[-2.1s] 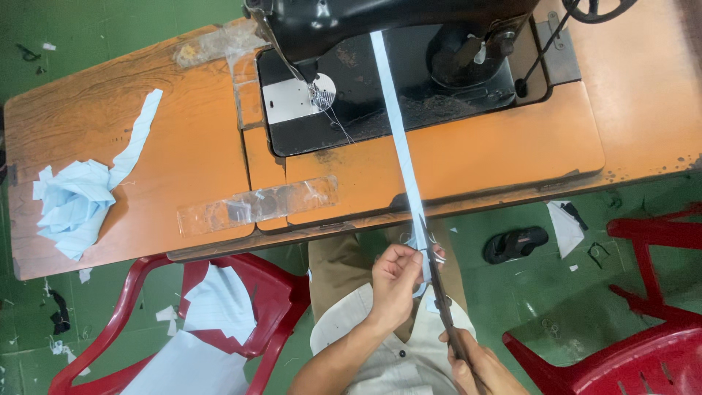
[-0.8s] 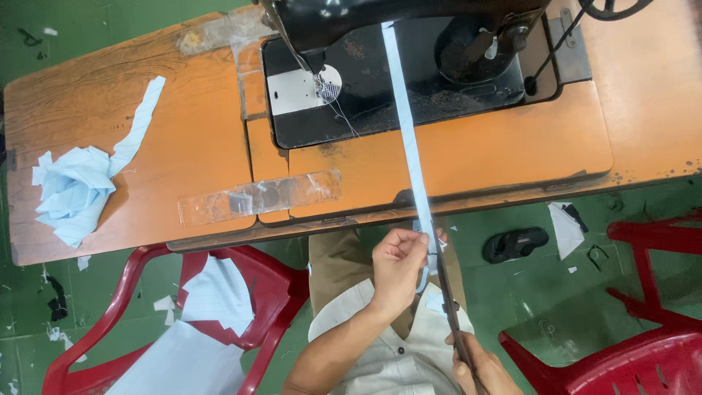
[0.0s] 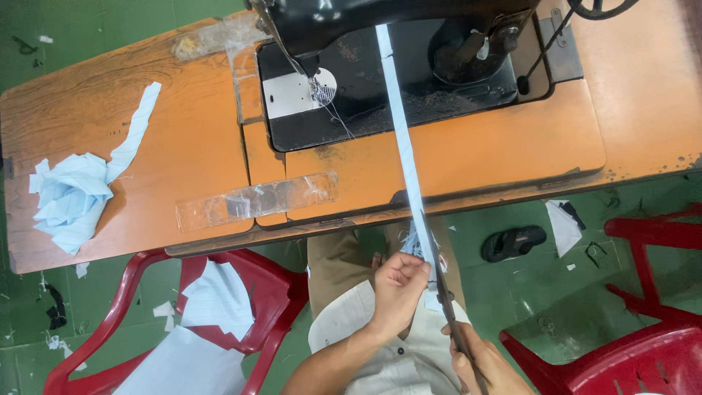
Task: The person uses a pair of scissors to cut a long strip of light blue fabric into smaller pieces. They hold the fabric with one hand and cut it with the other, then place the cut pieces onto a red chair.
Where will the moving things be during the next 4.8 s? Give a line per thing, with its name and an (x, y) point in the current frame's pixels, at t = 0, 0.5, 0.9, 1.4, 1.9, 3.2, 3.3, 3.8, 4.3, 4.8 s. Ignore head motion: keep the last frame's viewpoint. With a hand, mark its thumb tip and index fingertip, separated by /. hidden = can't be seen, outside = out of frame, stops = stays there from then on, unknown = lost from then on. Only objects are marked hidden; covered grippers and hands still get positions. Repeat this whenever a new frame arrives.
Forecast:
large dark tailor's scissors: (445, 298) (453, 310) (454, 311) (457, 312) (451, 306) (451, 311) (450, 307) (447, 297) (452, 308) (450, 308)
left hand: (427, 265)/(424, 272) (418, 224)/(419, 227) (422, 220)/(427, 222) (419, 222)/(421, 227) (424, 238)/(421, 243) (418, 222)/(415, 230) (421, 231)/(418, 236) (421, 238)/(421, 245) (416, 216)/(418, 220) (413, 218)/(417, 221)
right hand: (452, 350)/(439, 336) (465, 365)/(452, 342) (464, 366)/(455, 344) (466, 366)/(457, 342) (470, 363)/(446, 337) (463, 364)/(447, 349) (470, 361)/(445, 339) (452, 347)/(441, 334) (465, 366)/(451, 340) (455, 359)/(450, 348)

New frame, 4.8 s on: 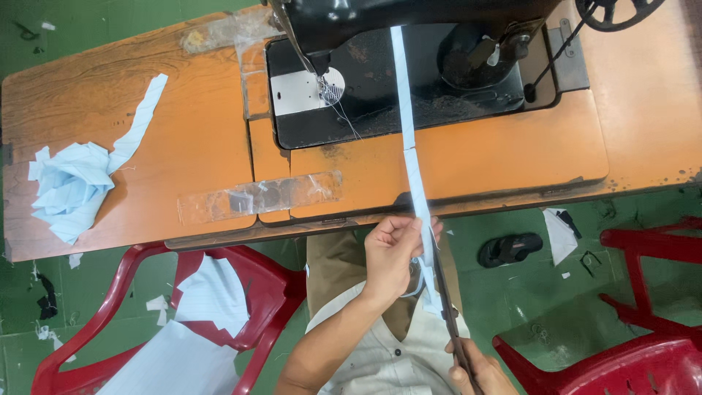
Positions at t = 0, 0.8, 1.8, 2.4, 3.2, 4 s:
left hand: (418, 221)/(422, 224) (419, 219)/(420, 223) (424, 241)/(422, 249) (426, 243)/(424, 249) (424, 245)/(421, 252) (425, 268)/(423, 270)
right hand: (452, 363)/(447, 353) (460, 364)/(444, 339) (455, 354)/(437, 333) (449, 351)/(437, 341) stops

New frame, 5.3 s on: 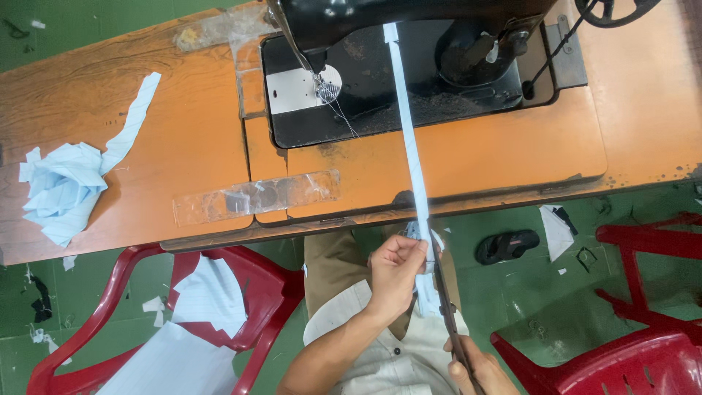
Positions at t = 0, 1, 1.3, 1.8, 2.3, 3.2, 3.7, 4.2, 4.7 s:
left hand: (424, 242)/(420, 253) (430, 236)/(424, 241) (430, 236)/(426, 243) (430, 239)/(427, 244) (432, 267)/(427, 273) (423, 224)/(422, 231) (427, 241)/(424, 248) stops
right hand: (452, 362)/(445, 353) (458, 371)/(453, 345) (464, 368)/(454, 348) (460, 372)/(453, 358) (468, 357)/(447, 342) (460, 374)/(453, 353) (465, 360)/(444, 334) (451, 361)/(443, 335) (451, 361)/(444, 352)

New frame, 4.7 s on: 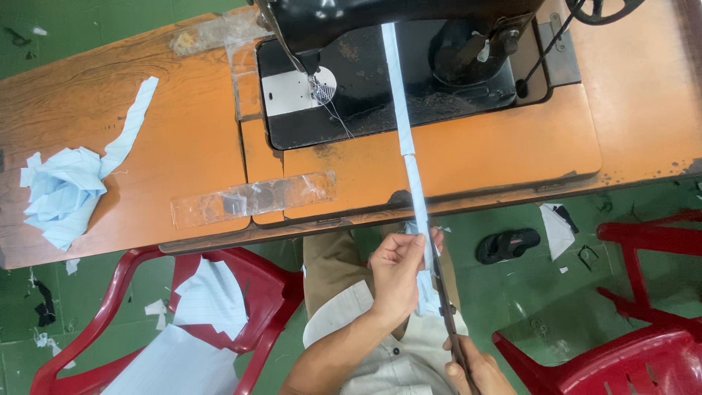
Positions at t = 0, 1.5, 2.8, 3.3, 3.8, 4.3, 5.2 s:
large dark tailor's scissors: (446, 309) (452, 320) (449, 316) (495, 248) (464, 194) (472, 208) (492, 204)
long light blue fabric strip: (414, 176) (415, 177) (413, 176) (407, 180) (407, 180) (414, 184) (406, 198)
left hand: (420, 236)/(420, 246) (421, 232)/(421, 237) (418, 249)/(414, 257) (405, 260)/(406, 267) (406, 267)/(410, 275) (449, 233)/(395, 254) (419, 246)/(438, 240)
right hand: (450, 360)/(444, 351) (456, 376)/(450, 358) (463, 363)/(442, 354) (448, 290)/(467, 278) (414, 240)/(438, 234) (428, 258)/(451, 247) (436, 256)/(457, 248)

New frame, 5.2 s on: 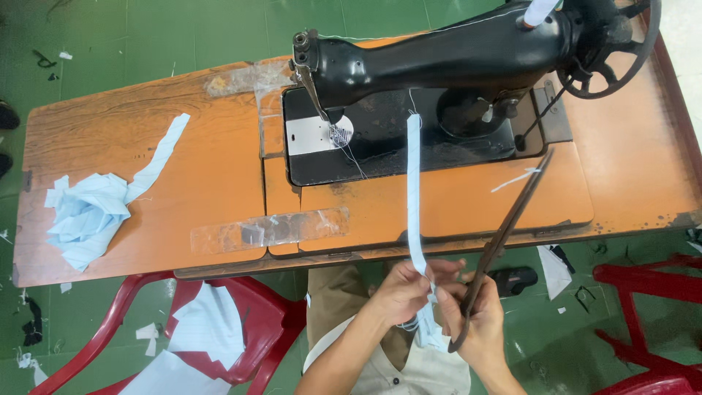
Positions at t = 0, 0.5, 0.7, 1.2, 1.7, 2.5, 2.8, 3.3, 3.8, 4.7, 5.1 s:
large dark tailor's scissors: (495, 246) (454, 213) (431, 144) (479, 348) (452, 342) (456, 346) (456, 347) (454, 350) (452, 339) (453, 348) (451, 333)
long light blue fabric strip: (415, 236) (421, 239) (410, 238) (419, 228) (424, 232) (429, 235) (429, 234) (429, 236) (432, 246) (431, 251) (435, 260)
left hand: (427, 282)/(445, 277) (427, 306)/(419, 314) (413, 275)/(417, 274) (425, 280)/(425, 282) (430, 286)/(430, 289) (431, 263)/(432, 268) (431, 265)/(431, 271) (428, 272)/(427, 278) (419, 260)/(426, 269) (426, 258)/(428, 264) (431, 280)/(429, 286)
right hand: (442, 293)/(462, 285) (415, 268)/(437, 249) (404, 202)/(428, 184) outside/(472, 377) outside/(445, 373) outside/(454, 374) outside/(451, 377) outside/(446, 381) (460, 394)/(446, 370) outside/(449, 384) (460, 390)/(445, 363)

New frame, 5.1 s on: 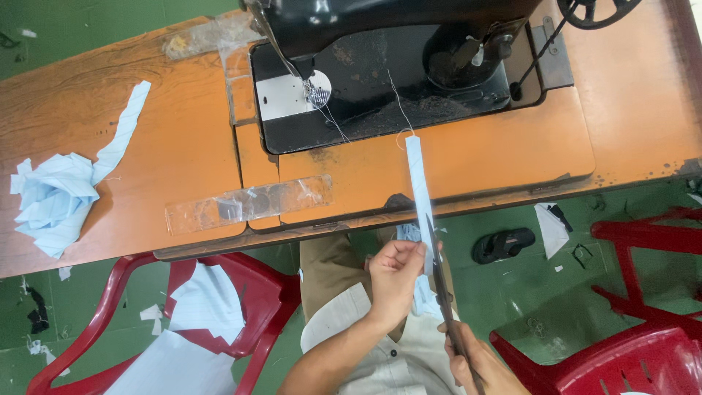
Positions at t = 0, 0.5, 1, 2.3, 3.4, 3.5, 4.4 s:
large dark tailor's scissors: (444, 298) (443, 306) (440, 307) (435, 297) (431, 303) (430, 297) (423, 288)
long light blue fabric strip: (426, 225) (418, 235) (412, 233) (405, 246) (403, 246) (406, 251) (404, 252)
left hand: (421, 246)/(420, 252) (409, 215)/(409, 225) (400, 215)/(403, 224) (389, 215)/(392, 218) (389, 215)/(393, 219) (396, 224)/(394, 229) (398, 231)/(398, 236)
right hand: (453, 354)/(438, 328) (452, 359)/(441, 336) (447, 359)/(438, 337) (440, 349)/(437, 320) (446, 357)/(426, 334) (439, 347)/(424, 329) (432, 342)/(420, 329)

